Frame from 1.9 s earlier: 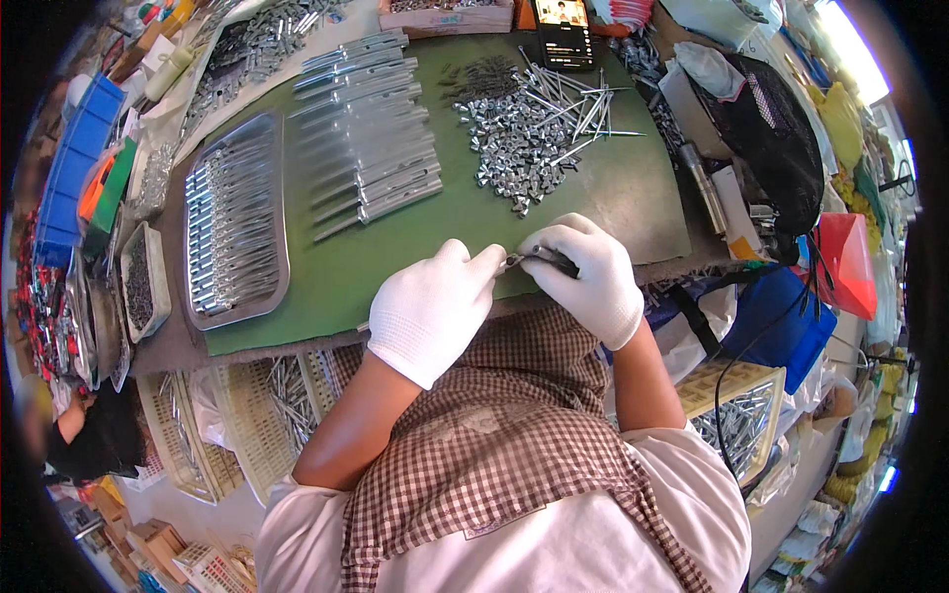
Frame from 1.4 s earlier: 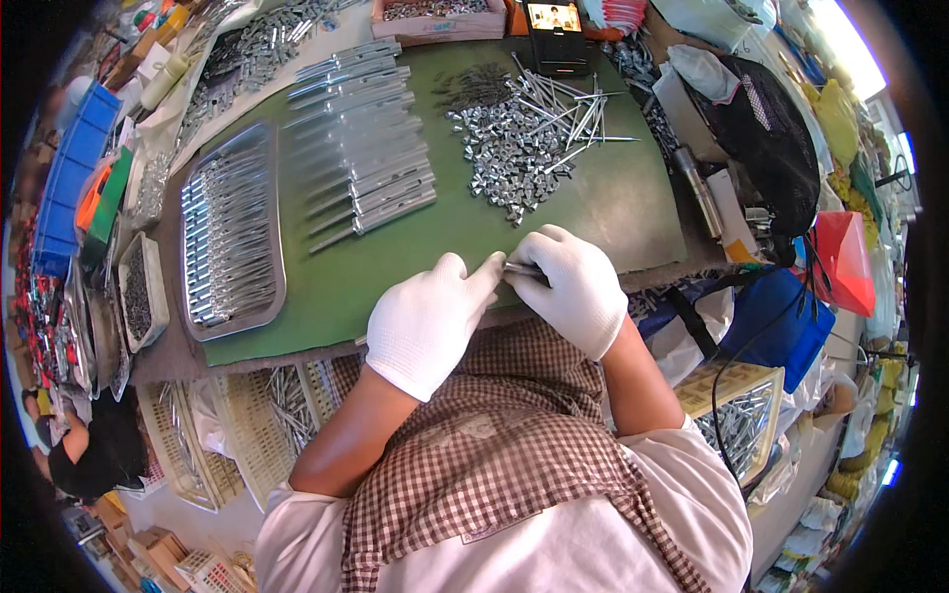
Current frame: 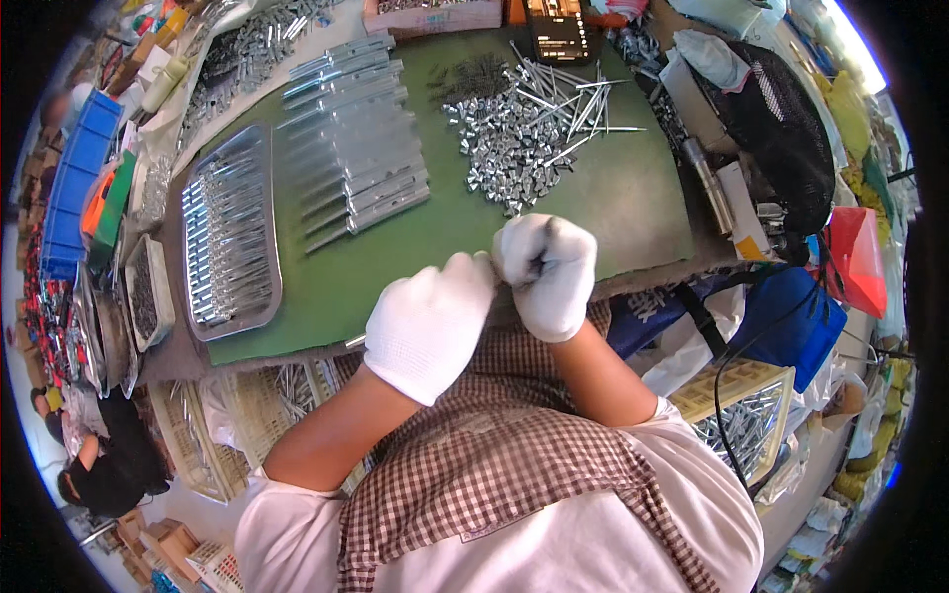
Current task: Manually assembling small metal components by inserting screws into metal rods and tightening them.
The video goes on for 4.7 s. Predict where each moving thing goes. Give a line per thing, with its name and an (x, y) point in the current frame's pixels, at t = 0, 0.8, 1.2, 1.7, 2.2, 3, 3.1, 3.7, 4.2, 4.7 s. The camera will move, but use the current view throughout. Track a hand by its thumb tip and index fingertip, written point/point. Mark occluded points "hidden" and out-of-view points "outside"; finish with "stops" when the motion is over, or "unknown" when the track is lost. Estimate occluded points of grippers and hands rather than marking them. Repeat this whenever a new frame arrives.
small dark metal hand tool: (537, 262) (566, 222) (542, 222) (519, 238) (526, 252) (535, 245) (534, 245) (576, 198) (553, 136) (549, 219)
silver metal rod with sleeve: (371, 219) (371, 219) (378, 223) (406, 273) (407, 293) (418, 286) (418, 286) (427, 304) (436, 299) (436, 297)
left hand: (483, 290)/(479, 279) (284, 386)/(275, 371) (397, 226)/(390, 202) (441, 283)/(439, 241) (442, 286)/(465, 256) (448, 285)/(464, 255) (447, 285)/(464, 255) (468, 293)/(482, 270) (477, 291)/(486, 273) (477, 289)/(487, 270)
right hand: (537, 226)/(526, 278) (583, 190)/(551, 244) (514, 227)/(485, 200) (496, 244)/(480, 240) (493, 260)/(497, 253) (502, 263)/(504, 242) (502, 264)/(504, 243) (547, 205)/(549, 195) (547, 143)/(555, 134) (532, 218)/(528, 205)

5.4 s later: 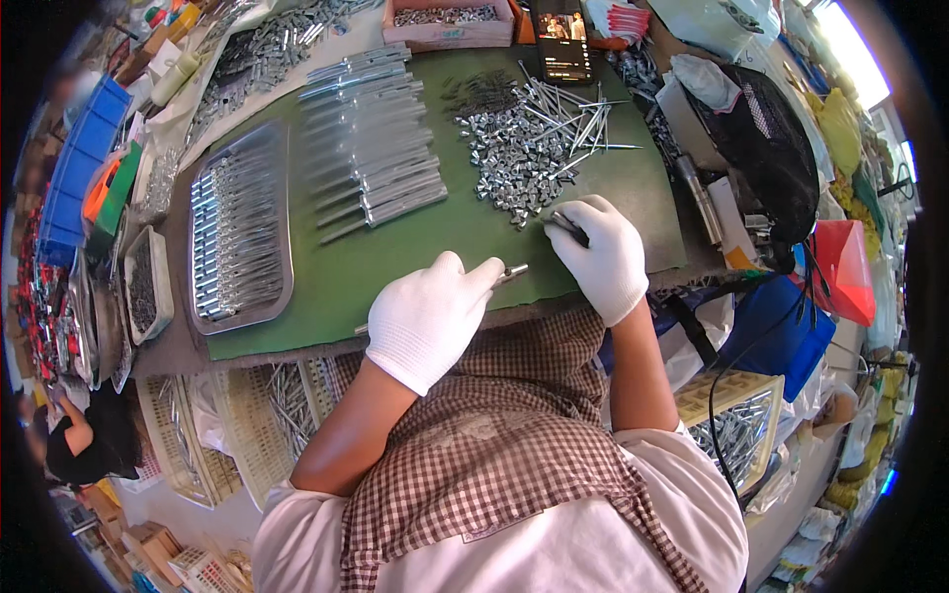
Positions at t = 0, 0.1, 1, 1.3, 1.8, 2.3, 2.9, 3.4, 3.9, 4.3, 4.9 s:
small dark metal hand tool: (571, 228) (567, 215) (535, 275) (536, 272) (526, 274) (540, 276) (534, 280) (532, 275) (562, 229) (550, 261) (592, 227)
left hand: (479, 292)/(485, 276) (480, 292)/(486, 276) (481, 294)/(490, 271) (481, 291)/(491, 270) (481, 294)/(487, 280) (485, 294)/(491, 279) (483, 296)/(494, 274) (482, 295)/(493, 272) (482, 295)/(496, 274) (480, 293)/(482, 279) (280, 410)/(272, 395)
right hand: (551, 227)/(556, 218) (545, 215)/(552, 206) (523, 277)/(524, 265) (517, 275)/(518, 261) (520, 277)/(516, 258) (523, 284)/(522, 265) (520, 284)/(521, 269) (520, 279)/(518, 259) (580, 193)/(543, 238) (561, 225)/(537, 281) (587, 221)/(564, 200)

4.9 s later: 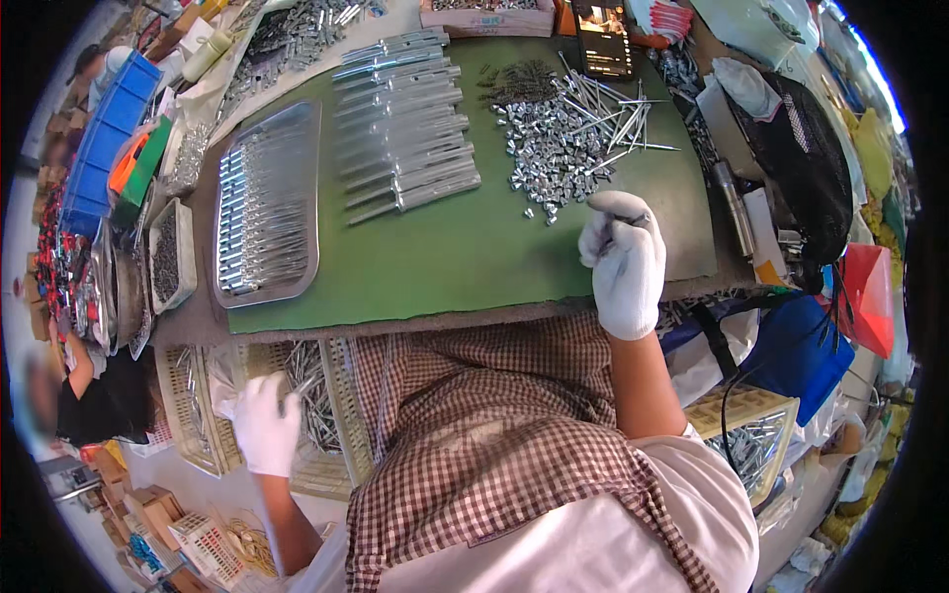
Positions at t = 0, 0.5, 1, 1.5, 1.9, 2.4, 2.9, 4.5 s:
small dark metal hand tool: (623, 225) (614, 225) (571, 234) (569, 252) (577, 252) (589, 152) hidden (601, 252)
silver metal rod with sleeve: (417, 199) (410, 197) (447, 266) (456, 282) (463, 277) (469, 285) (469, 284) (471, 292)
left hand: (296, 387)/(289, 372) (447, 208)/(437, 187) (484, 276)/(484, 241) (488, 282)/(507, 254) (491, 278)/(508, 252) (501, 281)/(514, 262) (503, 280)/(514, 263) (508, 284)/(517, 267)
right hand: (618, 219)/(595, 196) (600, 215)/(570, 211) (560, 239)/(539, 227) (541, 261)/(542, 256) (543, 267)/(545, 247) (579, 154)/(575, 145) (571, 154)/(570, 141) (581, 255)/(578, 235)

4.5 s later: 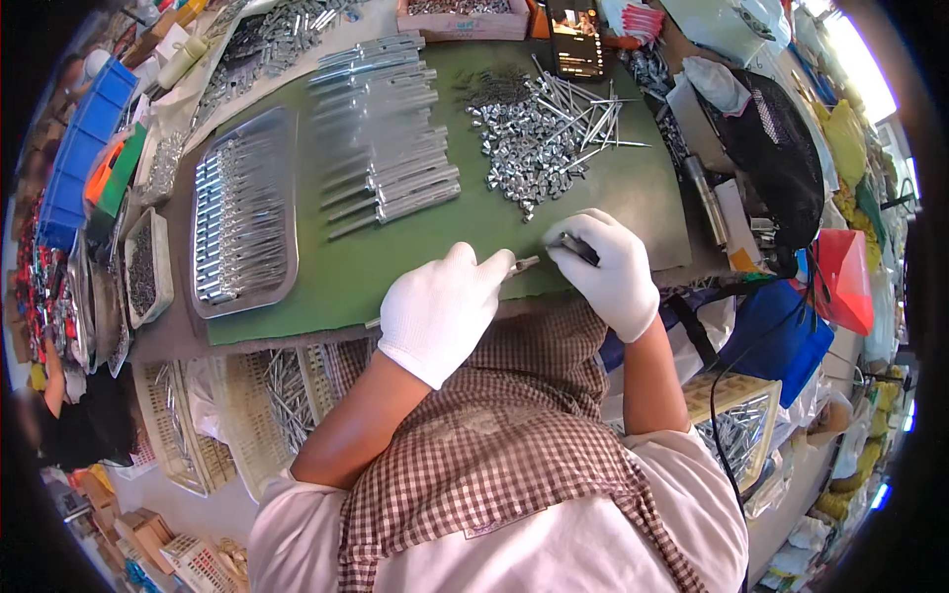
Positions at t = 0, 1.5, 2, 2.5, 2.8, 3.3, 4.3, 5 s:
small dark metal hand tool: (580, 248) (539, 270) (567, 228) (573, 236) (558, 256) (590, 219) (542, 249) (535, 218)
silver metal rod with sleeve: (454, 292) (451, 295) (452, 292) (449, 295) (447, 302) (455, 280) (455, 273) (441, 250)
left hand: (490, 283)/(497, 266) (496, 296)/(493, 277) (493, 286)/(507, 256) (482, 290)/(508, 253) (493, 289)/(495, 265) (507, 278)/(505, 245) (508, 270)/(499, 249) (490, 241)/(487, 222)
right hand: (560, 251)/(557, 232) (527, 275)/(522, 262) (550, 222)/(534, 230) (591, 203)/(554, 252) (576, 214)/(544, 276) (606, 186)/(582, 241) (526, 247)/(521, 233) (505, 219)/(512, 212)

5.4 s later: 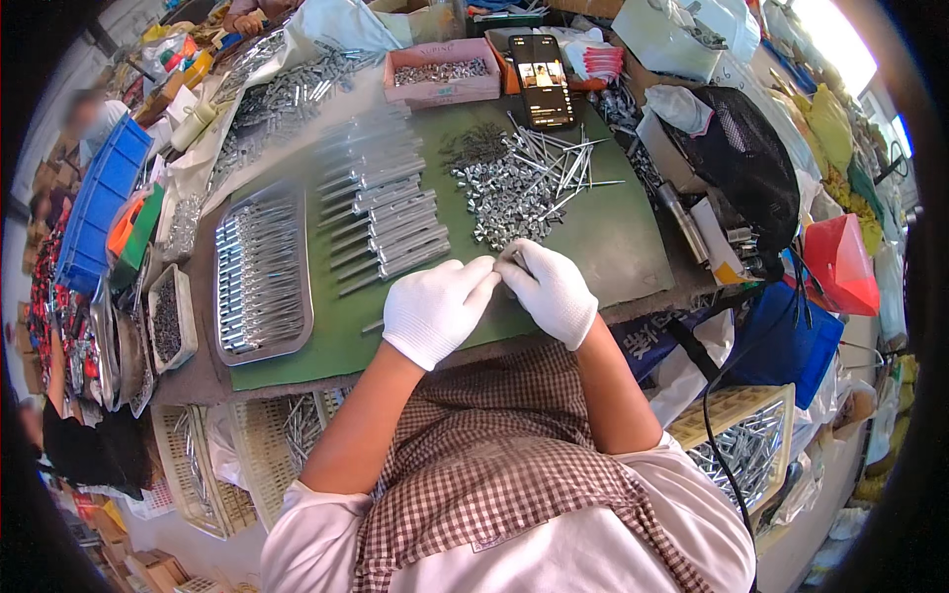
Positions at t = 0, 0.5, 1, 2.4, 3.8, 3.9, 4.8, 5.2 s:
small dark metal hand tool: (522, 262) (530, 263) (520, 285) (571, 250) (539, 297) (539, 298) (549, 303) (581, 247)
silver metal rod with sleeve: (436, 294) (439, 296) (442, 310) (450, 315) (447, 326) (447, 326) (448, 328) (461, 334)
left hand: (488, 281)/(484, 270) (492, 290)/(487, 269) (486, 303)/(486, 282) (490, 301)/(487, 288) (495, 317)/(496, 299) unknown
right hand: (499, 268)/(503, 263) (505, 270)/(510, 262) (512, 284)/(512, 269) (556, 248)/(550, 239) (516, 301)/(517, 287) (516, 303)/(519, 288) (531, 310)/(530, 289) (571, 246)/(561, 235)

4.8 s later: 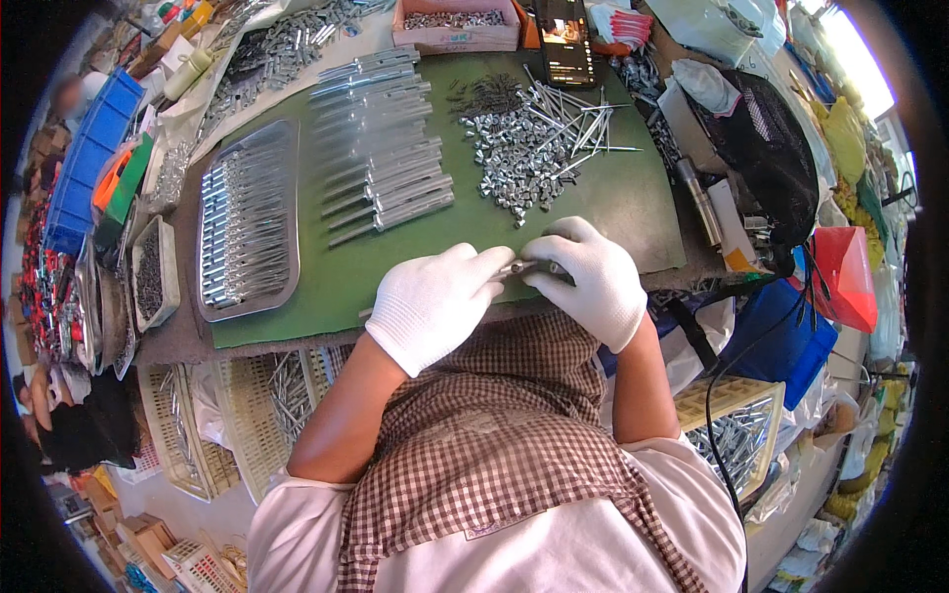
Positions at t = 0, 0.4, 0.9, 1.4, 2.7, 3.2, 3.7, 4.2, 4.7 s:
small dark metal hand tool: (556, 268) (592, 212) (585, 210) (563, 278) (587, 234) (599, 241) (577, 243) (577, 225) (531, 243)
silver metal rod with sleeve: (445, 288) (458, 295) (461, 296) (456, 295) (455, 300) (467, 284) hidden hidden hidden
silver metal rod with sleeve: (394, 219) (394, 219) (394, 219) (394, 219) (394, 219) (394, 219) (394, 219) (397, 235) (423, 275)
left hand: (492, 286)/(498, 259) (500, 295)/(509, 275) (503, 294)/(511, 274) (504, 292)/(509, 271) (498, 292)/(512, 264) (509, 279)/(503, 273) (272, 390)/(266, 374) (431, 229)/(425, 217) (463, 284)/(459, 250)
right hand: (536, 274)/(537, 252) (582, 210)/(572, 197) (570, 208)/(569, 201) (541, 279)/(540, 267) (600, 198)/(579, 253) (611, 211)/(589, 265) (574, 223)/(563, 237) (558, 223)/(533, 196) (507, 247)/(491, 247)

